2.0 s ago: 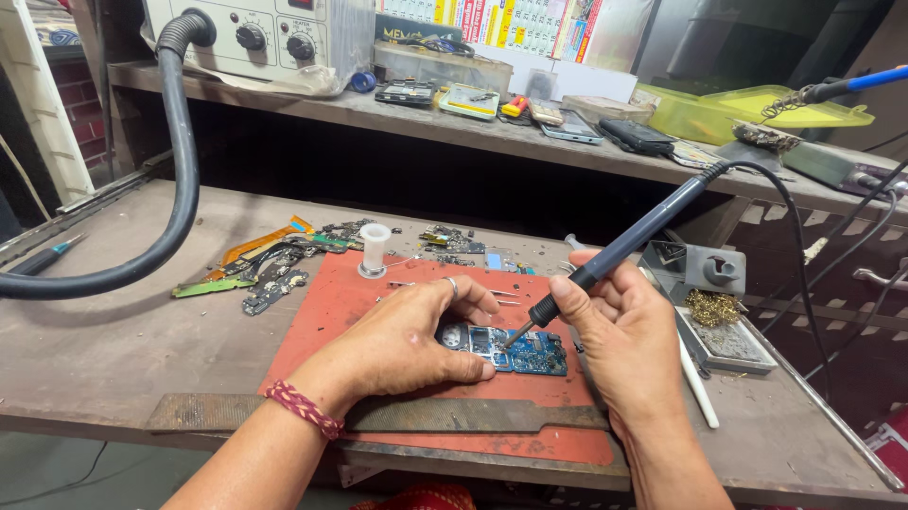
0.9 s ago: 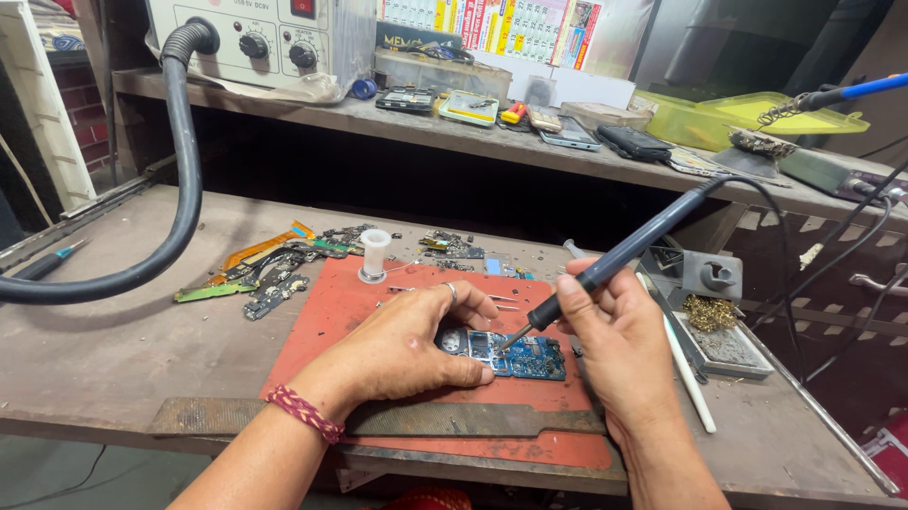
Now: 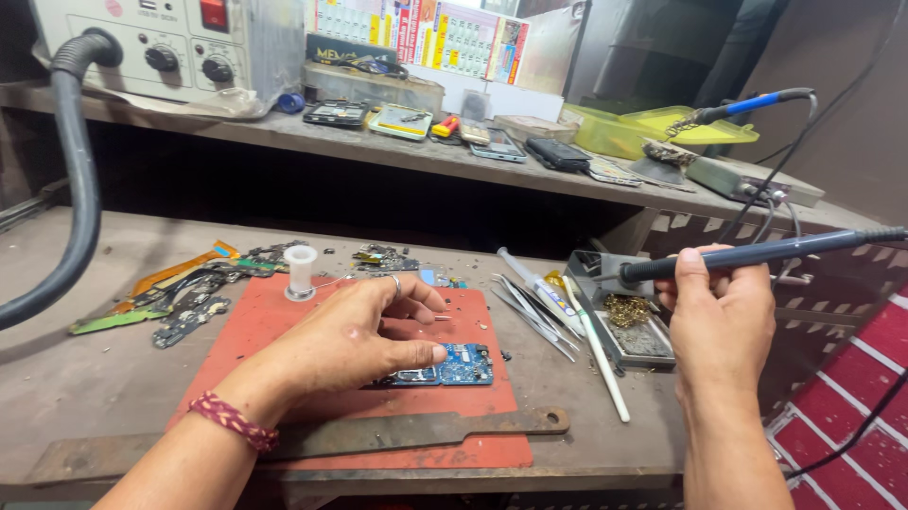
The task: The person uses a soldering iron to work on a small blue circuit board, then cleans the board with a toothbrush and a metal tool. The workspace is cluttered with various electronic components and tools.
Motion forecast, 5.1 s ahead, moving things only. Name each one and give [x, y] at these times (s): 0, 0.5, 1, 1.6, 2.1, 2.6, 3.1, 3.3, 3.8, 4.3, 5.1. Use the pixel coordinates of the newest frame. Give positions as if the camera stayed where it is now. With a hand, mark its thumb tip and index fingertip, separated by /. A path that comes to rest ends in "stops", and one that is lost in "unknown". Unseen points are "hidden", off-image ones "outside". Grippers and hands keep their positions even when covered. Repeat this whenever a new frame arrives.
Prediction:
dark blue-grey soldering iron: [735, 256] [720, 266] [702, 271] [704, 282] [701, 286] [704, 296] [699, 300] [708, 298] [694, 298] [701, 298] [703, 304]
left hand: [442, 356]/[440, 314] [436, 339]/[434, 309] [456, 346]/[456, 311] [441, 347]/[444, 315] [424, 358]/[416, 300] [426, 365]/[418, 319] [422, 376]/[417, 311] [421, 382]/[419, 311] [426, 379]/[422, 316] [427, 383]/[425, 318] [422, 368]/[420, 331]
right hand: [686, 252]/[693, 254] [676, 272]/[700, 271] [667, 276]/[685, 273] [664, 284]/[679, 281] [664, 281]/[682, 288] [666, 287]/[683, 294] [664, 288]/[667, 286] [675, 289]/[674, 286] [662, 291]/[661, 290] [665, 284]/[667, 287] [672, 288]/[674, 291]

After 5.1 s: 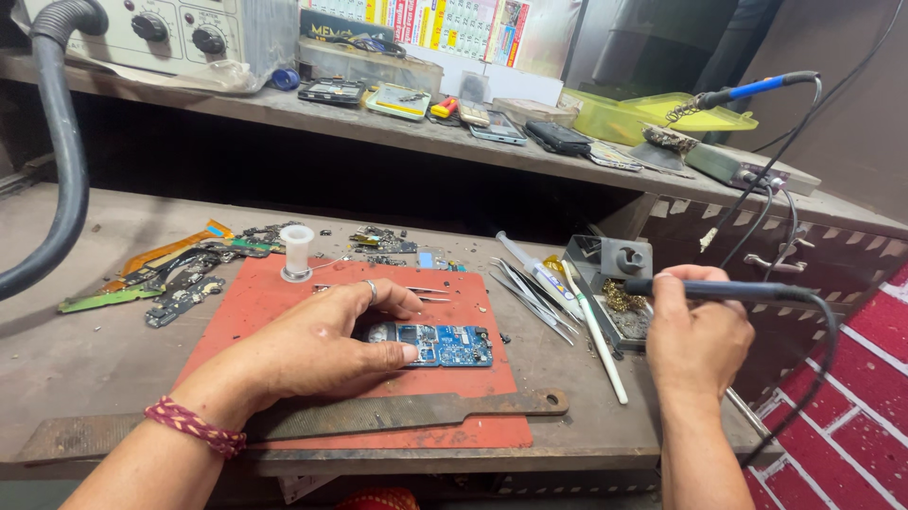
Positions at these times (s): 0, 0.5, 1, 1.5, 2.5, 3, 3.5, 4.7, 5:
dark blue-grey soldering iron: [699, 290] [697, 260] [560, 263] [562, 269] [561, 269] [559, 267] [552, 260] stops
left hand: [420, 351]/[418, 315] [422, 363]/[416, 311] [409, 369]/[425, 299] stops
right hand: [669, 274]/[671, 277] [662, 241]/[679, 230] [539, 243]/[534, 251] [538, 249]/[541, 251] [537, 249]/[541, 252] [527, 250]/[539, 243] [489, 281]/[514, 253] stops

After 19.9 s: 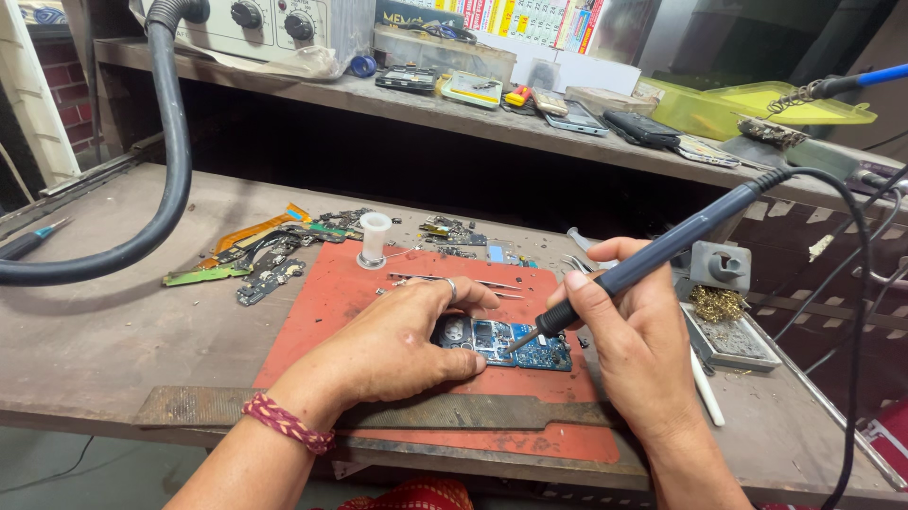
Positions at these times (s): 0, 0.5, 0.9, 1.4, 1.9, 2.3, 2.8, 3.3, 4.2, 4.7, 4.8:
dark blue-grey soldering iron: [637, 264] [660, 263] stops
left hand: [472, 369]/[492, 300] [476, 370]/[495, 302] [488, 367]/[506, 304] [492, 367]/[502, 313] stops
right hand: [580, 278]/[592, 254] [602, 267]/[618, 252] [595, 272]/[614, 257] stops

